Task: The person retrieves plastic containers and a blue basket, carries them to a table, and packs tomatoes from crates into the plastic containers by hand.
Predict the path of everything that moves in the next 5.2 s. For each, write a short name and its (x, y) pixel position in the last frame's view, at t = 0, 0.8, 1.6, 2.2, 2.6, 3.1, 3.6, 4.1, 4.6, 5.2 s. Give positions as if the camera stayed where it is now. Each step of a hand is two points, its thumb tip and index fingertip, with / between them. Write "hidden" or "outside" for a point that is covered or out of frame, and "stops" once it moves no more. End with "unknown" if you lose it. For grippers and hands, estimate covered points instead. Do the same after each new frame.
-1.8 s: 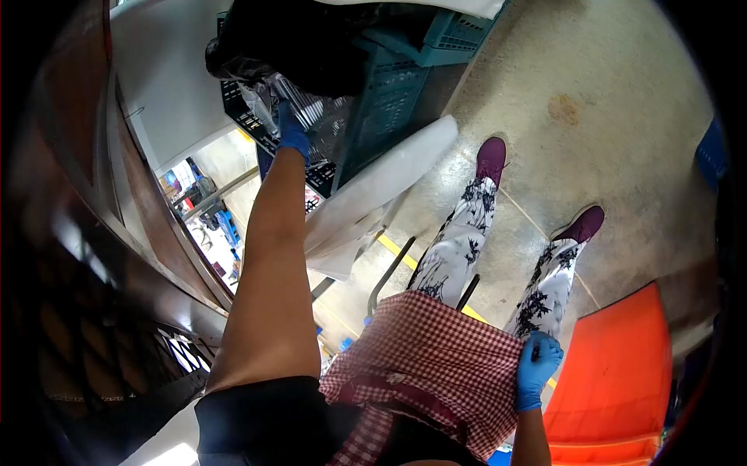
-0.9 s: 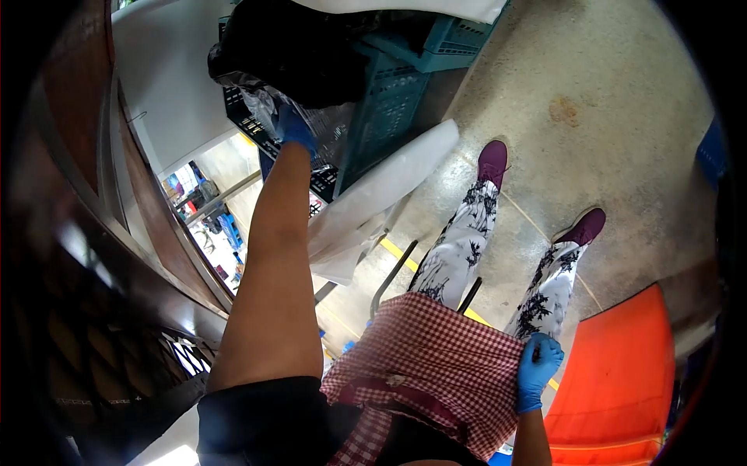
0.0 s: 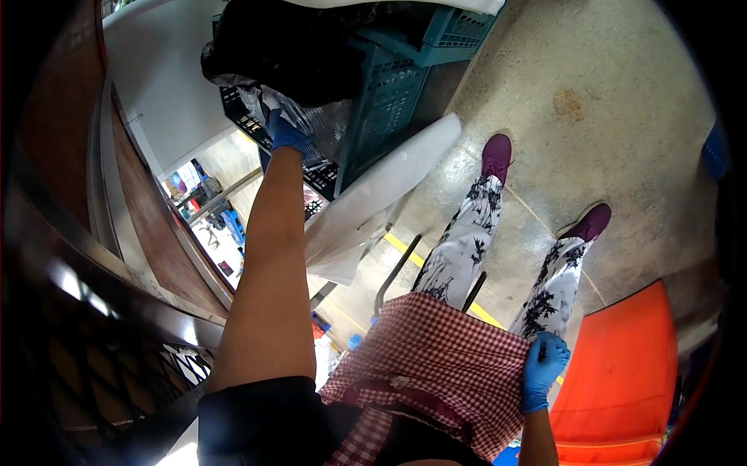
stack of clear plastic clamshell containers: (299, 120) (303, 127) (304, 131) (305, 137) (283, 149) (300, 179) (227, 440) (96, 408) (60, 267) (53, 227)
left hand: (282, 108)/(293, 107) (290, 105)/(301, 99) (309, 118)/(305, 109) (281, 116)/(298, 114) (242, 139)/(256, 137) (253, 176)/(271, 164) (225, 405)/(232, 407) (104, 384)/(82, 361) (88, 314)/(71, 286) (79, 260)/(70, 241)
right hand: (542, 341)/(542, 339) (540, 340)/(540, 339) (540, 343)/(541, 338) (539, 344)/(540, 342) (540, 348)/(542, 346) (531, 367)/(532, 366) outside unknown

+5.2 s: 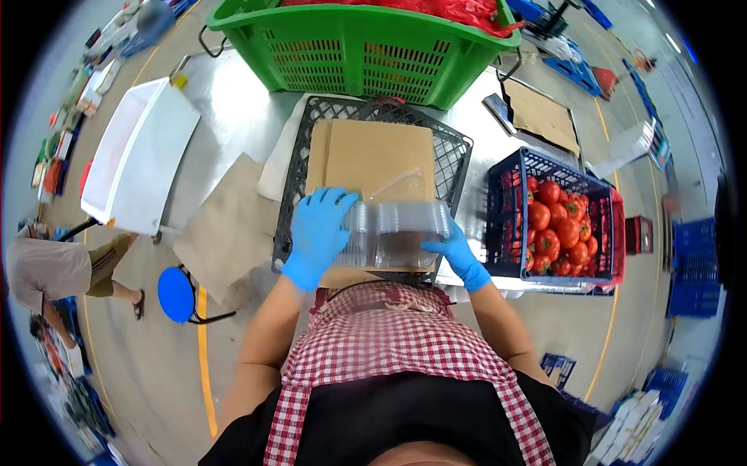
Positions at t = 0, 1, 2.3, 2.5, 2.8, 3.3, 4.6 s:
stack of clear plastic clamshell containers: (394, 235) (456, 216) (393, 224) (400, 225) (404, 225) stops
left hand: (339, 225)/(353, 197) (413, 234)/(435, 181) (396, 253)/(376, 225) (426, 250)/(432, 229) (442, 253)/(442, 250) (446, 251)/(448, 253) (450, 261)/(451, 255)
right hand: (429, 246)/(430, 206) (513, 242)/(529, 175) (422, 274)/(424, 259) (441, 273)/(434, 263) (445, 272)/(439, 263) (448, 273)/(442, 265) (448, 277)/(444, 269)

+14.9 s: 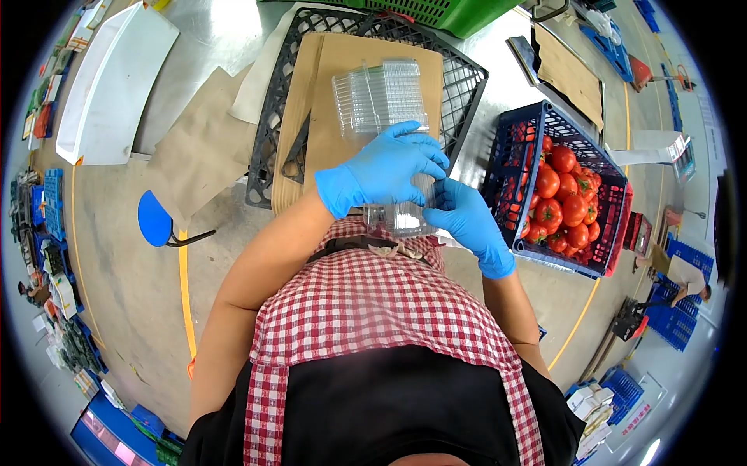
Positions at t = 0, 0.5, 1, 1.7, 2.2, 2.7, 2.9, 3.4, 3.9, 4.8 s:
right hand: (423, 213)/(426, 199) (415, 216)/(424, 197) (414, 215)/(431, 198) (412, 213)/(428, 200) (419, 215)/(430, 196) (411, 211)/(427, 200) (411, 212)/(428, 198) (416, 214)/(427, 186) (413, 218)/(432, 183) (408, 215)/(427, 183)

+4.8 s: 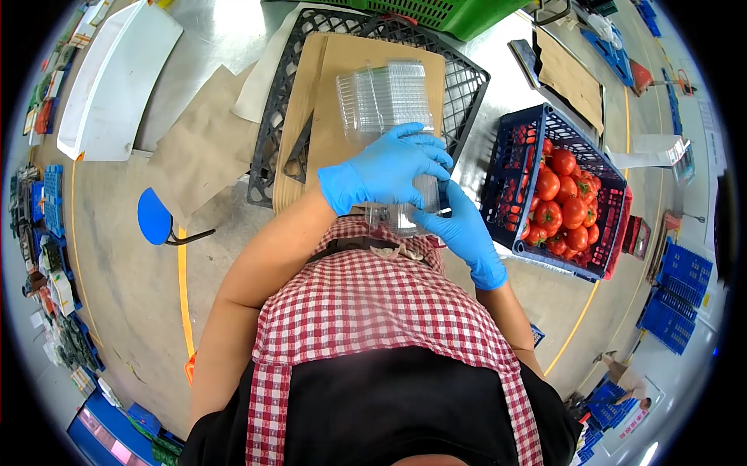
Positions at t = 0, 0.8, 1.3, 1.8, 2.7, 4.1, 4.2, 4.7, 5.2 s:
right hand: (410, 214)/(429, 183) (415, 212)/(429, 180) (412, 215)/(434, 175) (413, 214)/(432, 176) (409, 214)/(429, 174) (412, 214)/(437, 168) stops

